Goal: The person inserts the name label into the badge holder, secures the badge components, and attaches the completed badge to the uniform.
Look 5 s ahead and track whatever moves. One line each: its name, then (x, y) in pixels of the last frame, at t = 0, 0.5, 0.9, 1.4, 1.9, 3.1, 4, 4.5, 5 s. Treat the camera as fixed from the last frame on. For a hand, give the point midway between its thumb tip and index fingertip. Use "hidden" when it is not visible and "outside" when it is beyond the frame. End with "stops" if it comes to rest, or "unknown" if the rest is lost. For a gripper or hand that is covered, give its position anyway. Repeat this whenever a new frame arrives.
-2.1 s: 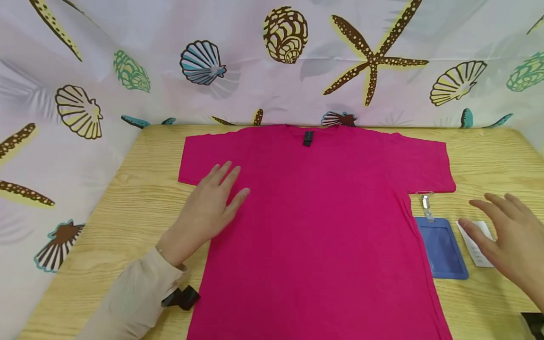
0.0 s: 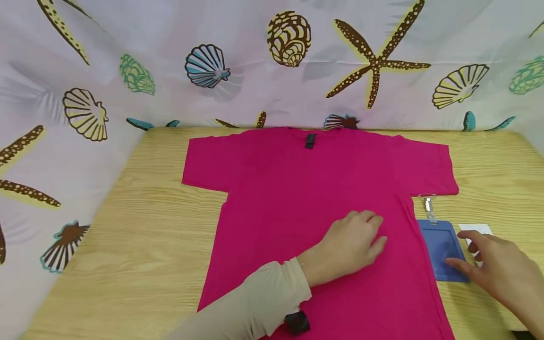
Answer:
blue plastic badge holder: (443, 250) (444, 250) (446, 250) (447, 249) (451, 250) (426, 229) (411, 230) (401, 231) (389, 235)
metal badge clip with clear strap and pin: (429, 207) (429, 207) (429, 207) (428, 205) (428, 204) (403, 183) (382, 188) (367, 192) (347, 202)
left hand: (356, 224) (386, 230) (394, 224) (398, 228) (400, 226) (380, 203) (365, 212) (354, 215) (338, 223)
right hand: (421, 242) (417, 251) (416, 253) (418, 252) (431, 258) (414, 233) (401, 231) (395, 230) (383, 228)

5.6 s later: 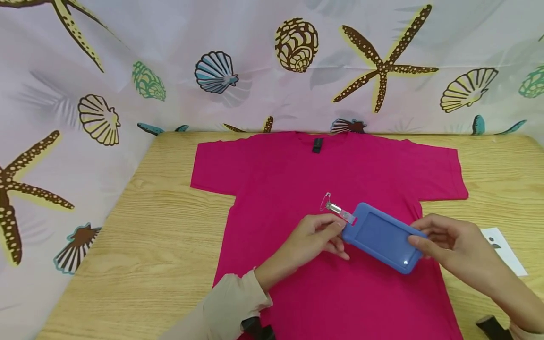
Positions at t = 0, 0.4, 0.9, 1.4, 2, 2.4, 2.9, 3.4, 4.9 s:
blue plastic badge holder: (382, 238) (376, 234) (377, 230) (381, 223) (354, 226) (370, 245) (376, 241) (367, 261) (369, 253)
metal badge clip with clear strap and pin: (337, 211) (329, 208) (325, 207) (326, 217) (342, 231) (355, 243) (363, 244) stops
left hand: (327, 222) (313, 214) (301, 209) (307, 214) (323, 235) (334, 242) (343, 243) (346, 244) (337, 242)
right hand: (380, 229) (374, 226) (375, 224) (379, 228) (374, 233) (361, 242) (355, 240) (354, 244) (364, 246)

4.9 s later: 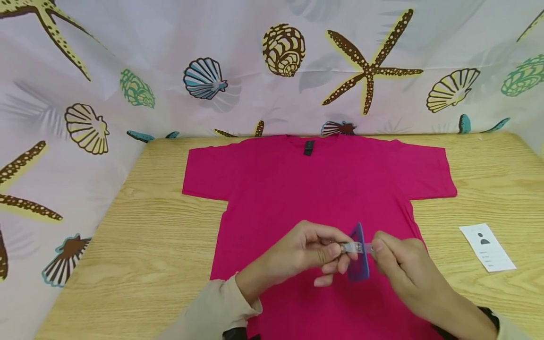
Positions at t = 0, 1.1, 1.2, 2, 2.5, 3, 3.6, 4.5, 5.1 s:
blue plastic badge holder: (359, 254) (354, 244) (350, 245) (350, 245) (351, 247) (347, 243) (350, 246) (359, 248) (370, 244)
metal badge clip with clear strap and pin: (353, 247) (348, 235) (347, 235) (346, 241) (344, 240) (344, 238) (345, 237) (350, 242) (353, 235)
left hand: (328, 244) (318, 232) (318, 233) (317, 235) (313, 235) (312, 233) (311, 231) (316, 234) (316, 226)
right hand: (354, 247) (349, 238) (346, 236) (341, 234) (348, 234) (344, 230) (324, 239) (325, 240) (334, 240)

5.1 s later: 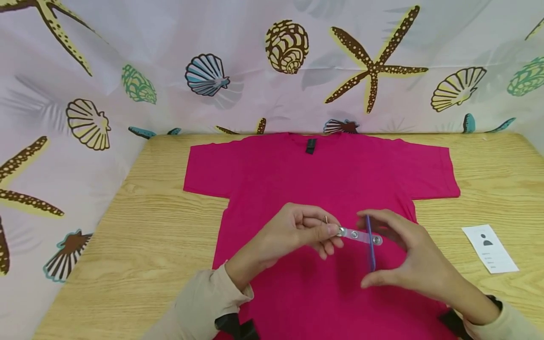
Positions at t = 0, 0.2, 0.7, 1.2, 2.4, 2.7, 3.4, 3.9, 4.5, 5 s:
blue plastic badge holder: (371, 245) (357, 254) (368, 235) (368, 234) (382, 234) (390, 234) (388, 241) (388, 242) stops
metal badge clip with clear strap and pin: (354, 235) (350, 238) (356, 226) (365, 224) (352, 225) (345, 215) (354, 202) stops
left hand: (318, 226) (318, 224) (321, 218) (325, 219) (320, 216) (315, 209) (324, 197) (322, 195) (317, 200) (323, 210)
right hand: (336, 239) (342, 232) (340, 227) (339, 225) (349, 229) (356, 228) (354, 235) (354, 237) stops

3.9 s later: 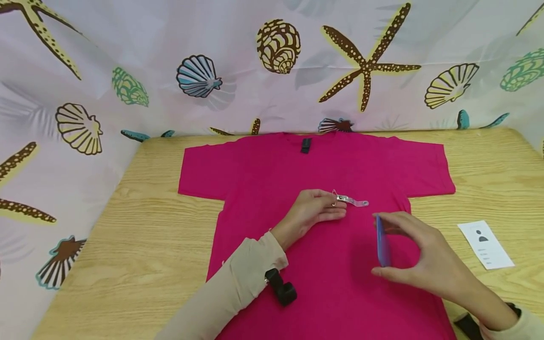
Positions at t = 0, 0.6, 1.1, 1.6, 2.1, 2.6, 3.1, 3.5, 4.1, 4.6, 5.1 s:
blue plastic badge holder: (382, 242) (381, 244) (380, 243) (375, 242) (370, 243) (369, 245) (372, 236) (368, 238) (341, 239) stops
left hand: (318, 195) (312, 200) (318, 210) (327, 231) (332, 232) (328, 242) (339, 260) (323, 242) (302, 216) (298, 224) (297, 228)
right hand: (349, 237) (346, 238) (345, 237) (341, 236) (335, 236) (332, 226) (341, 214) (355, 209) (349, 233) (353, 230) (354, 232)

